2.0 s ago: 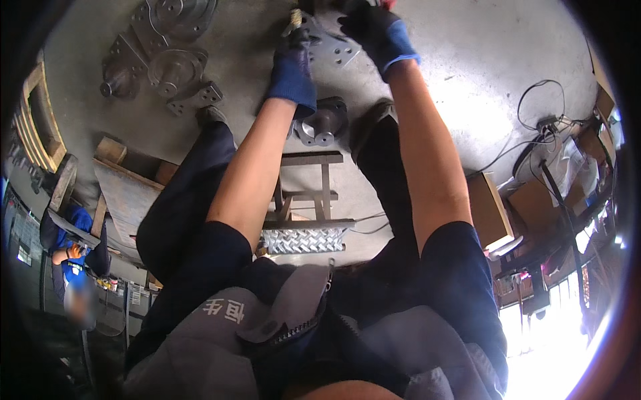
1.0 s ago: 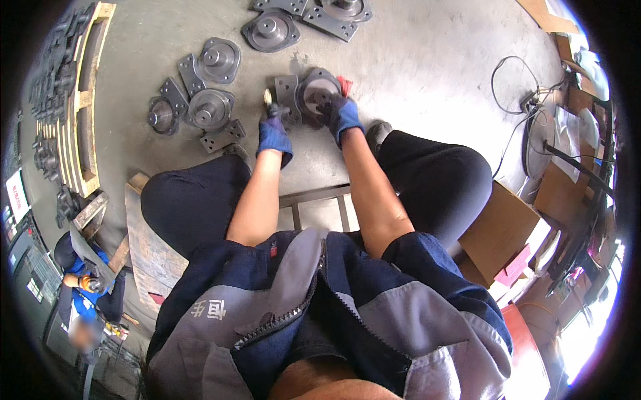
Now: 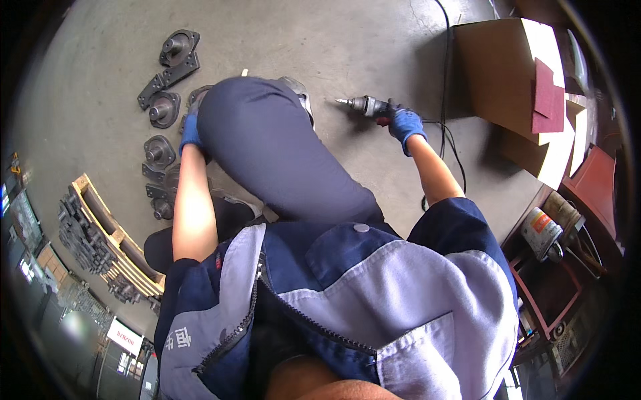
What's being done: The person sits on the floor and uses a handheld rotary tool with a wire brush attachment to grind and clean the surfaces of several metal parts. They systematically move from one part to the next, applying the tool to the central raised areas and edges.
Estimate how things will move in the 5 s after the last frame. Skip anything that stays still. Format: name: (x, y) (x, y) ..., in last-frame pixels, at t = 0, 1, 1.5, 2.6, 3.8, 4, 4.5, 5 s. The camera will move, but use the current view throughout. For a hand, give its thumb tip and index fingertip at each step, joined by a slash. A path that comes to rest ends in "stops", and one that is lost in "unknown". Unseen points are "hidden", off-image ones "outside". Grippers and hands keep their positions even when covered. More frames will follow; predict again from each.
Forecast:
gray corded electric drill: (375, 107) outside (230, 47) (307, 43) (325, 54) (312, 61) (311, 58) (306, 61)
chuck key with red ribbon: (383, 120) (357, 9) (400, 0) outside outside outside outside outside
short silver grinding bit: (343, 101) hidden (123, 14) outside outside outside outside outside
left hand: (211, 104)/(220, 101) (312, 6)/outside (142, 63)/outside (341, 46)/(340, 18) (345, 56)/(353, 34) (333, 51)/(346, 30) (338, 42)/(351, 15) (343, 69)/(354, 45)
right hand: (392, 122)/(394, 106) (345, 36)/(329, 5) (378, 30)/(365, 10) outside outside outside outside (330, 29)/(330, 3)

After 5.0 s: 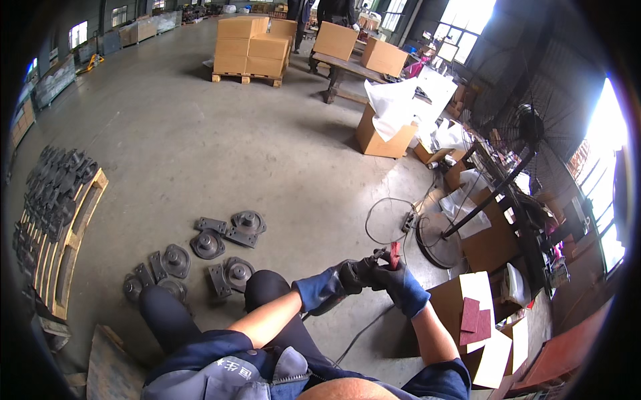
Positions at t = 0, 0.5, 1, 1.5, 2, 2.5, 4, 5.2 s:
short silver grinding bit: (380, 253) (380, 250) (373, 245) (374, 253) (372, 246) (370, 250) (399, 252) (386, 244)
left hand: (358, 292)/(366, 283) (360, 286)/(370, 277) (363, 286)/(375, 275) (361, 300)/(373, 291) (365, 291)/(375, 281) (368, 300)/(376, 291) (348, 292)/(371, 278) (351, 283)/(370, 278)
right hand: (372, 268)/(372, 260) (367, 263)/(362, 263) (369, 270)/(369, 265) (379, 276)/(377, 275) (376, 272)/(373, 268) (365, 277)/(367, 276) (376, 280)/(371, 276) (376, 274)/(375, 279)

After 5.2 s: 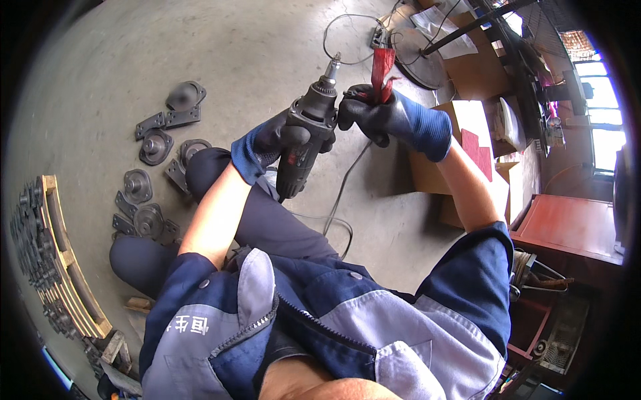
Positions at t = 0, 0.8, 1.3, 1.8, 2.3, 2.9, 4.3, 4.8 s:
gray corded electric drill: (306, 138) (299, 129) (292, 117) (243, 130) (160, 156) (155, 163) (284, 103) (203, 110)
chuck key with red ribbon: (380, 82) (334, 119) (371, 58) (311, 58) (284, 136) (278, 144) stops
gold burr bit: hidden hidden hidden hidden hidden hidden (298, 41) (186, 60)
short silver grinding bit: (334, 66) (322, 56) (321, 57) (287, 128) (276, 155) (268, 153) stops
left hand: (307, 137)/(336, 117) (305, 126)/(327, 107) (308, 122)/(311, 97) (255, 132)/(245, 103) (157, 152)/(156, 131) (154, 160)/(153, 140) (281, 98)/(280, 82) (203, 102)/(210, 81)
right hand: (344, 112)/(343, 118) (344, 81)/(342, 68) (329, 69)/(315, 56) (297, 74)/(294, 78) (279, 152)/(286, 155) (214, 190)/(216, 188) (297, 42)/(290, 37) (280, 101)/(271, 91)

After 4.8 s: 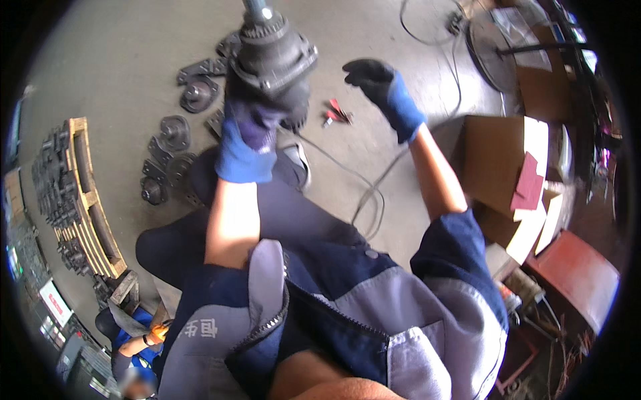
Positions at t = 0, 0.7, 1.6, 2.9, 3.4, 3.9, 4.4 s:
gray corded electric drill: (272, 72) (295, 82) (261, 72) (307, 83) (311, 101) (306, 100) (308, 85)
chuck key with red ribbon: (339, 113) (339, 113) (354, 107) (347, 164) (303, 189) (313, 90) (398, 8)
gold burr bit: (256, 7) outside (221, 17) outside outside outside outside
left hand: (274, 63)/(285, 37) (313, 87)/(307, 55) (264, 107)/(266, 50) (303, 138)/(317, 75) (323, 80)/(339, 71) (334, 105)/(336, 63) (337, 101)/(340, 62)
right hand: (359, 74)/(350, 60) (333, 20)/(285, 14) (356, 120)/(358, 115) (348, 73)/(332, 26) (357, 67)/(319, 44) (345, 66)/(330, 29) (352, 40)/(344, 6)

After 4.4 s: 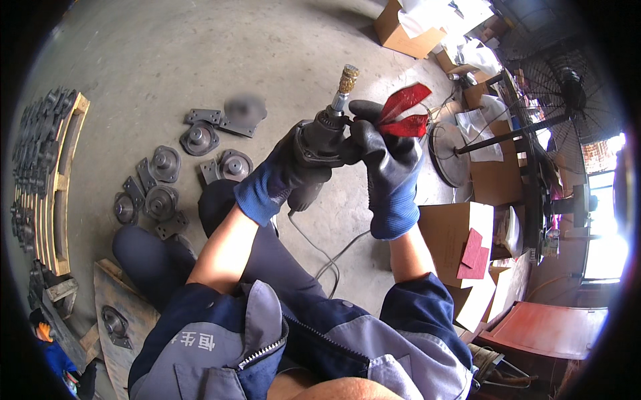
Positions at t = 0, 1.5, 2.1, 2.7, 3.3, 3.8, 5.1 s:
gray corded electric drill: (319, 152) (316, 149) (317, 142) (305, 137) (301, 140) (305, 125) (287, 165)
chuck key with red ribbon: (396, 115) (367, 124) (348, 131) (333, 123) (335, 115) (327, 105) (338, 132)
gold burr bit: (347, 83) (352, 74) (361, 83) (329, 68) (331, 70) (332, 60) (297, 65)
left hand: (335, 166)/(342, 141) (334, 158)/(344, 148) (338, 142)/(336, 136) (331, 142)/(331, 128) (331, 136)/(323, 128) (320, 128)/(313, 109) (250, 162)/(320, 136)
right hand: (365, 126)/(362, 106) (362, 128)/(356, 96) (335, 137)/(341, 134) (333, 127)/(337, 98) (329, 114)/(330, 103) (323, 108)/(329, 94) (319, 119)/(318, 92)

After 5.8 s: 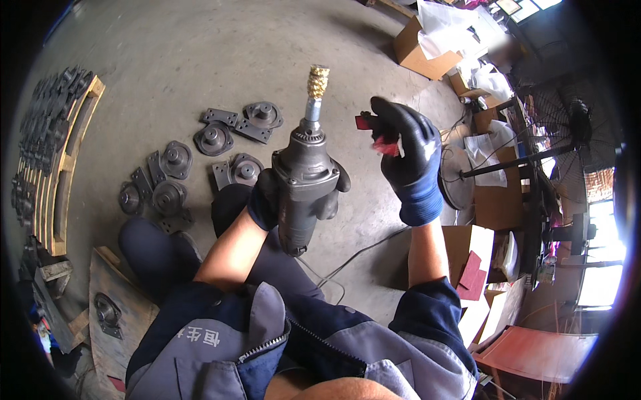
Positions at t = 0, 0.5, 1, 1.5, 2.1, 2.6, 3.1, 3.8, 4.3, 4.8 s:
gray corded electric drill: (303, 182) (299, 184) (297, 188) (309, 174) (319, 169) (320, 160) (314, 173) (323, 170) (329, 165) (340, 155)
chuck key with red ribbon: (379, 136) (364, 155) (362, 152) (335, 128) (354, 141) (362, 119) (372, 119) (390, 115) (401, 107) (395, 106)
gold burr bit: (317, 86) (303, 85) (301, 89) (331, 77) (347, 86) (352, 82) (351, 87) (363, 86) (364, 82) (371, 82)
left hand: (254, 168)/(343, 181) (284, 128)/(336, 185) (283, 147)/(334, 197) (278, 149)/(343, 152) (312, 182)/(348, 152) (334, 171)/(346, 143) (340, 173)/(348, 145) (347, 167)/(352, 136) (357, 168)/(361, 135) (373, 160)/(375, 123)
right hand: (376, 131)/(378, 106) (348, 158)/(341, 121) (337, 148)/(340, 125) (351, 142)/(335, 104) (344, 145)/(349, 108) (354, 127)/(355, 104) (364, 125)/(358, 110) (383, 126)/(372, 105) (388, 125)/(390, 104) (382, 124)/(377, 119)

